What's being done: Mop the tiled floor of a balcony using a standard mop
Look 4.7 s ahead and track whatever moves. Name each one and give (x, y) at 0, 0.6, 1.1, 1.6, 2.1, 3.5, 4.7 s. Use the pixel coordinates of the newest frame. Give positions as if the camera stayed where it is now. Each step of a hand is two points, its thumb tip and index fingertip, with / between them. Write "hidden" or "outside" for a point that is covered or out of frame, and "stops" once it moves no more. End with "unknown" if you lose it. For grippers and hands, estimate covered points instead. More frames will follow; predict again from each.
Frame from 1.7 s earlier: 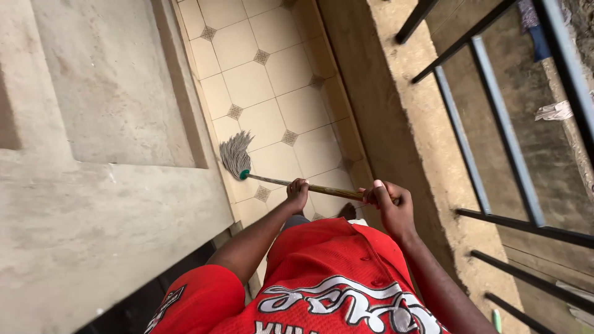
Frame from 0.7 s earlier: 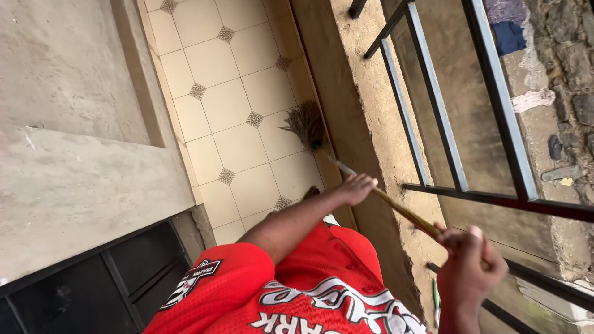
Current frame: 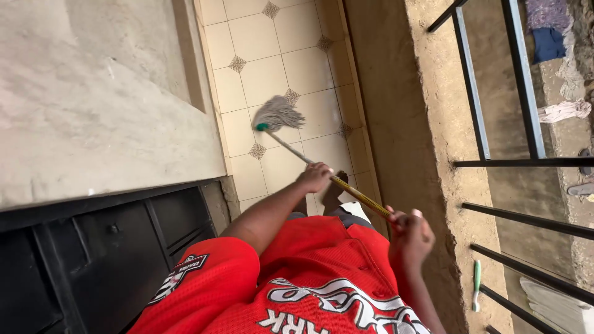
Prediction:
string mop with long yellow handle: (299, 155) (287, 182) (366, 180) (428, 218) (365, 217) (327, 291) (421, 275)
left hand: (331, 178)/(331, 173) (323, 179)/(321, 174) (382, 181)/(378, 175) (454, 231)/(440, 229) (396, 233)/(390, 234) (346, 258)/(342, 249) (438, 271)/(433, 262)
right hand: (413, 211)/(407, 226) (395, 204)/(394, 233) (471, 252)/(466, 275) (574, 324)/(539, 329) (509, 316)/(500, 332) (436, 313)/outside outside

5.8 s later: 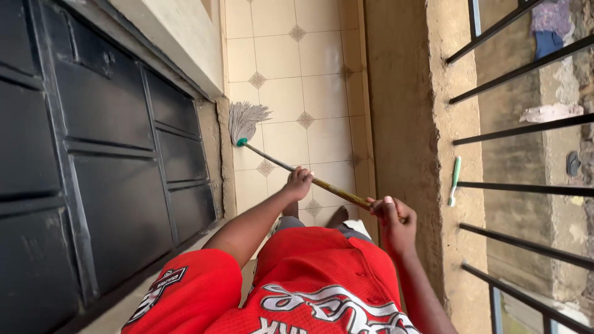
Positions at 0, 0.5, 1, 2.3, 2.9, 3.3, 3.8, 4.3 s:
string mop with long yellow handle: (283, 165) (354, 156) (404, 174) (285, 178) (320, 214) (368, 200) (420, 229) (358, 240)
left hand: (309, 180)/(308, 176) (368, 160)/(362, 157) (428, 188)/(420, 187) (317, 193)/(316, 191) (345, 200)/(341, 209) (387, 195)/(378, 208) (445, 244)/(436, 242) (398, 257)/(392, 257)
right hand: (385, 197)/(379, 220) (448, 209)/(449, 231) (520, 253)/(490, 262) (409, 214)/(402, 233) (437, 210)/(437, 241) (497, 255)/(478, 263) outside outside

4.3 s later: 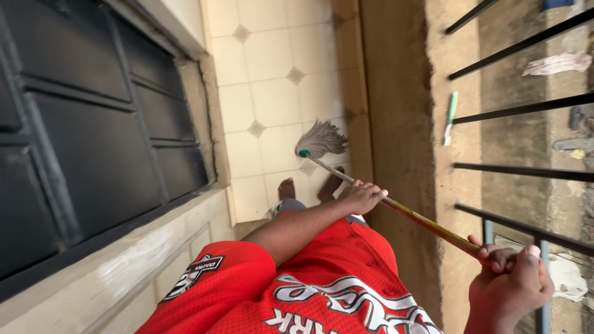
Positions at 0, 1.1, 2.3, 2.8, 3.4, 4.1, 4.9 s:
string mop with long yellow handle: (343, 176) (322, 190) (332, 200) (287, 201) (253, 196) (284, 215) (290, 255)
left hand: (386, 192)/(381, 196) (346, 176)/(347, 179) (375, 208)/(366, 210) (321, 215)/(324, 215) (288, 232)/(298, 207) (304, 248)/(312, 228) (311, 251)/(302, 239)
right hand: (527, 247)/(509, 274) (433, 188)/(438, 218) (512, 265)/(491, 288) (413, 289)/(400, 312) (318, 307)/(320, 319) outside (393, 316)/outside

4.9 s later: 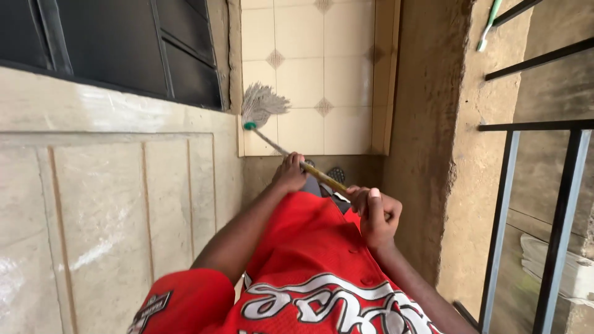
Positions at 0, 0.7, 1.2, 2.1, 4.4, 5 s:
string mop with long yellow handle: (280, 149) (292, 156) (350, 147) (310, 174) hidden hidden
left hand: (308, 170)/(300, 157) (335, 171)/(322, 161) (384, 176)/(376, 158) (346, 204)/(340, 191) (344, 265)/(347, 253) (339, 249)/(350, 235)
right hand: (370, 187)/(361, 216) (343, 195)/(353, 235) (374, 228)/(372, 261) (431, 259)/(412, 286) unknown

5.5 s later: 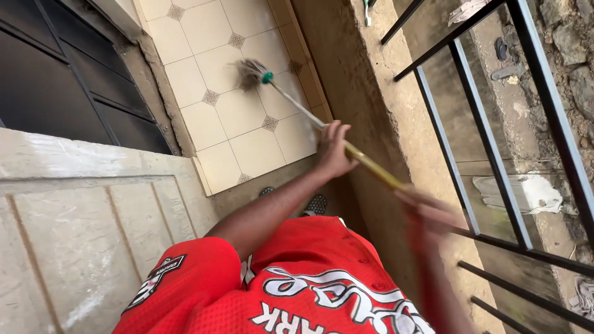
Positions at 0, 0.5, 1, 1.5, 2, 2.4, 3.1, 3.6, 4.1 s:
string mop with long yellow handle: (317, 122) (327, 124) (346, 160) (375, 190) (354, 158) (317, 159) (252, 176) (306, 162) (341, 167)
left hand: (357, 159)/(349, 127) (355, 154)/(339, 134) (372, 202)/(374, 185) (446, 251)/(449, 236) (398, 202)/(396, 192) (337, 190)/(344, 181) (295, 193)/(286, 186) (348, 177)/(344, 170) (376, 195)/(371, 184)
right hand: (423, 204)/(410, 216) (357, 175)/(366, 195) (441, 225)/(416, 238) unknown

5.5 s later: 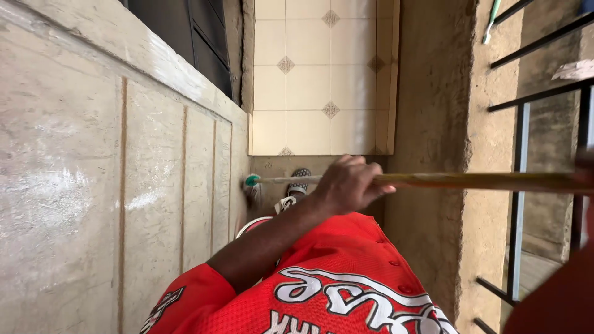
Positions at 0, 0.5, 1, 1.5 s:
string mop with long yellow handle: (312, 179) (376, 181) (520, 115) (475, 94)
left hand: (391, 189)/(373, 182) (479, 227)/(467, 207) (504, 129)/(500, 125) (467, 105)/(459, 102)

